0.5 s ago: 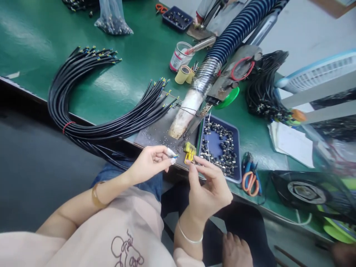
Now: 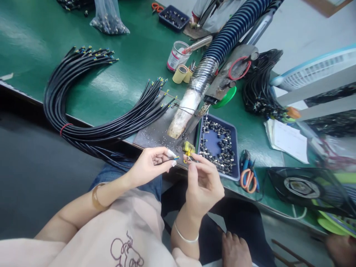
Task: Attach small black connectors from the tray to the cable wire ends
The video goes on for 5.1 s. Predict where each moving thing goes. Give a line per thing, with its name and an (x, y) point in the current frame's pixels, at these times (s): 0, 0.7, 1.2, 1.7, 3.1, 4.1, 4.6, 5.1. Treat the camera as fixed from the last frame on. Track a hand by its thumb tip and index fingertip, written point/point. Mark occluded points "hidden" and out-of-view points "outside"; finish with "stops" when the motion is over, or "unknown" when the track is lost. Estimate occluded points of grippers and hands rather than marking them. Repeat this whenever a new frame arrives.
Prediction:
small black connector: (190, 158) (182, 158) (182, 159) (182, 159) (182, 162) (184, 159) (185, 160) (182, 156)
left hand: (177, 164)/(174, 163) (176, 163)/(175, 170) (176, 163)/(180, 166) (176, 163)/(179, 166) (176, 166)/(173, 166) (175, 163)/(173, 163) (173, 159)/(166, 163) (176, 156)/(173, 162)
right hand: (188, 164)/(187, 165) (179, 162)/(179, 162) (181, 163)/(179, 162) (181, 163)/(178, 163) (183, 167)/(185, 169) (184, 164)/(185, 165) (184, 166)/(186, 166) (185, 160)/(184, 163)

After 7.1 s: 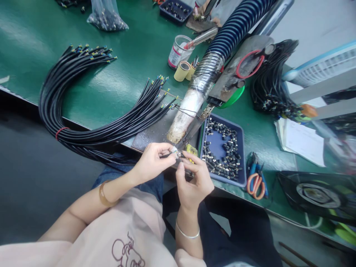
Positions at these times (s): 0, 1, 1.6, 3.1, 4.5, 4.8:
black cable with colored wire ends: (164, 155) (158, 162) (160, 161) (160, 162) (164, 152) (164, 153)
small black connector: (181, 155) (180, 165) (178, 161) (180, 162) (180, 152) (180, 152)
left hand: (176, 157)/(171, 163) (172, 163)/(169, 166) (172, 166)/(171, 168) (173, 167)/(171, 171) (173, 153)/(171, 160) (174, 153)/(171, 159)
right hand: (180, 163)/(179, 165) (179, 169)/(178, 173) (181, 163)/(180, 168) (181, 165)/(180, 168) (179, 156)/(178, 161) (179, 155)/(178, 160)

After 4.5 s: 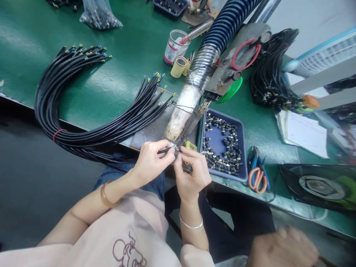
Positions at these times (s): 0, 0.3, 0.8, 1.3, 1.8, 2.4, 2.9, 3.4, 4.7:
black cable with colored wire ends: (162, 151) (163, 152) (162, 153) (162, 152) (162, 157) (155, 157) (157, 159) (160, 160) (162, 153)
small black connector: (179, 149) (179, 149) (177, 151) (178, 149) (178, 156) (177, 160) (178, 159) (180, 159) (180, 149)
left hand: (172, 151)/(170, 158) (172, 151)/(170, 157) (172, 153)/(169, 161) (172, 151)/(168, 159) (172, 157)/(169, 164) (173, 159)/(168, 161) (173, 162)/(168, 164) (174, 162)/(170, 163) (173, 151)/(170, 155)
right hand: (178, 154)/(177, 158) (177, 153)/(177, 157) (177, 156)/(176, 162) (176, 154)/(175, 158) (178, 161)/(176, 164) (179, 161)/(183, 169) (180, 161)/(182, 167) (182, 160)/(184, 166) (180, 157)/(179, 161)

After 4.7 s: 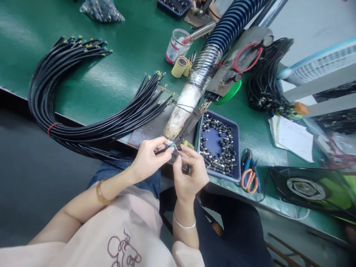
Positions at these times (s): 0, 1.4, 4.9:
black cable with colored wire ends: (160, 151) (160, 159) (153, 161)
small black connector: (178, 148) (182, 158) (174, 162)
left hand: (171, 149)/(168, 153) (172, 160)/(170, 163) (173, 167)/(167, 165)
right hand: (177, 155)/(177, 160) (188, 158)/(183, 157) unknown

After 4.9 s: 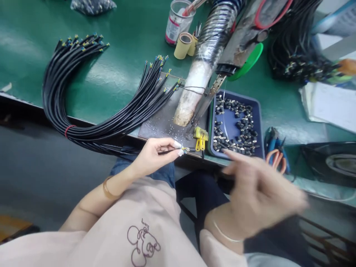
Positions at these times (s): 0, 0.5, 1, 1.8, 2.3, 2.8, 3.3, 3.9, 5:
black cable with colored wire ends: (165, 151) (168, 147) (170, 144) (170, 139) (170, 145) (171, 140) (170, 138) (170, 143) (168, 141)
small black connector: (188, 150) (191, 145) (191, 141) (192, 135) (192, 140) (192, 136) stops
left hand: (187, 155)/(180, 154) (185, 150)/(182, 153) (186, 144)/(181, 148) (186, 139)/(182, 143) (187, 144)/(183, 147) (185, 137)/(183, 142) (185, 136)/(184, 140) (186, 142)/(184, 146) (182, 139)/(185, 143)

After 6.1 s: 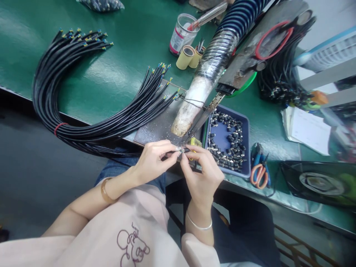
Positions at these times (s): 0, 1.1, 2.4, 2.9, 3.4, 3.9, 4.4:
small black connector: (185, 150) (186, 145) (188, 145) (187, 146) (193, 158) (185, 160) (185, 160)
left hand: (179, 152)/(177, 161) (177, 149)/(177, 155) (179, 147)/(179, 151) (179, 150)/(179, 154) (181, 158)/(179, 163) (181, 160)/(176, 164) (177, 160)/(176, 166)
right hand: (185, 153)/(184, 158) (186, 153)/(188, 156) (185, 150)/(185, 152) (185, 153)/(185, 158) (199, 154)/(195, 159) (189, 159)/(183, 159) (183, 160)/(181, 167)

